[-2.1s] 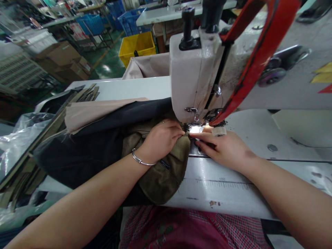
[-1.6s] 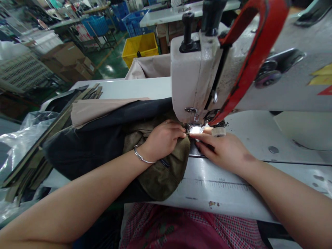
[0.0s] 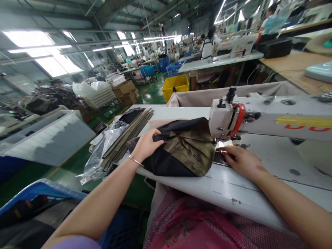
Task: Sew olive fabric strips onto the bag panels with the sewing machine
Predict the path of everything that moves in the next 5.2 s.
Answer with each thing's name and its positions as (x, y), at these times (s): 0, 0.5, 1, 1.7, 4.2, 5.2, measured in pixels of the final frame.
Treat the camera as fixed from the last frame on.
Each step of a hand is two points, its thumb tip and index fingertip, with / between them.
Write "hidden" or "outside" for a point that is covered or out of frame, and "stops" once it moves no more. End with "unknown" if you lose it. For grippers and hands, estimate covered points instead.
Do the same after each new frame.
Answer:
black bag panel with olive lining and beige strip: (175, 147) (175, 165) (181, 177) (181, 180) (180, 177) (189, 177)
left hand: (162, 140)/(161, 136) (168, 139)/(167, 146) (177, 154)/(175, 161) (177, 153)/(174, 162) (136, 180)/(135, 171) (138, 180)/(136, 177)
right hand: (226, 154)/(219, 150) (196, 168)/(192, 158) (196, 171)/(191, 166) (196, 171)/(192, 166) unknown

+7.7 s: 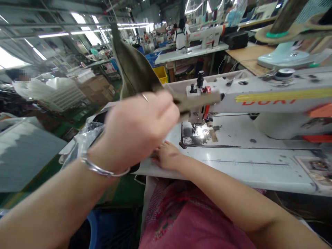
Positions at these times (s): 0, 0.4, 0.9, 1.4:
black bag panel with olive lining and beige strip: (140, 90) (156, 138) (162, 123) (166, 122)
right hand: (155, 162)/(153, 152) (202, 157)/(194, 150) (205, 138)/(197, 138) (204, 140)/(198, 139)

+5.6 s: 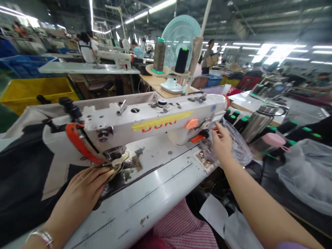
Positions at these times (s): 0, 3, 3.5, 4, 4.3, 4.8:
black bag panel with olive lining and beige strip: (39, 176) hidden hidden (35, 197) (35, 199) (46, 184)

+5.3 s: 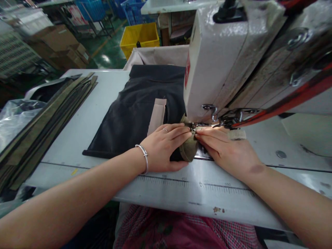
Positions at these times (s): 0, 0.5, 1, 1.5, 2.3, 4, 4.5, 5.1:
black bag panel with olive lining and beige strip: (145, 111) (145, 109) (145, 109) (146, 109) (144, 110) (167, 193) (163, 195) (164, 194)
left hand: (187, 163)/(194, 135) (187, 161)/(193, 135) (187, 159)/(193, 134) (187, 158)/(193, 134) (188, 155)/(192, 133) (190, 154)/(197, 140) (189, 152)/(198, 139) (189, 149)/(197, 137)
right hand: (206, 143)/(197, 137) (207, 141)/(197, 136) (206, 139)/(196, 135) (205, 139)/(196, 135) (207, 136)/(198, 134) unknown

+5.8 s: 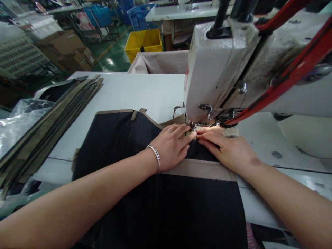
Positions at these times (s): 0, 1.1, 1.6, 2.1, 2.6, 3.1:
black bag panel with olive lining and beige strip: (166, 187) (164, 179) (163, 181) outside outside outside
left hand: (189, 146)/(197, 134) (172, 142)/(172, 129) (178, 143)/(171, 136) (185, 167)/(189, 177) (209, 210)/(205, 204) (220, 233)/(203, 220)
right hand: (203, 142)/(197, 138) (198, 190)/(192, 174) outside outside outside/(249, 248) outside

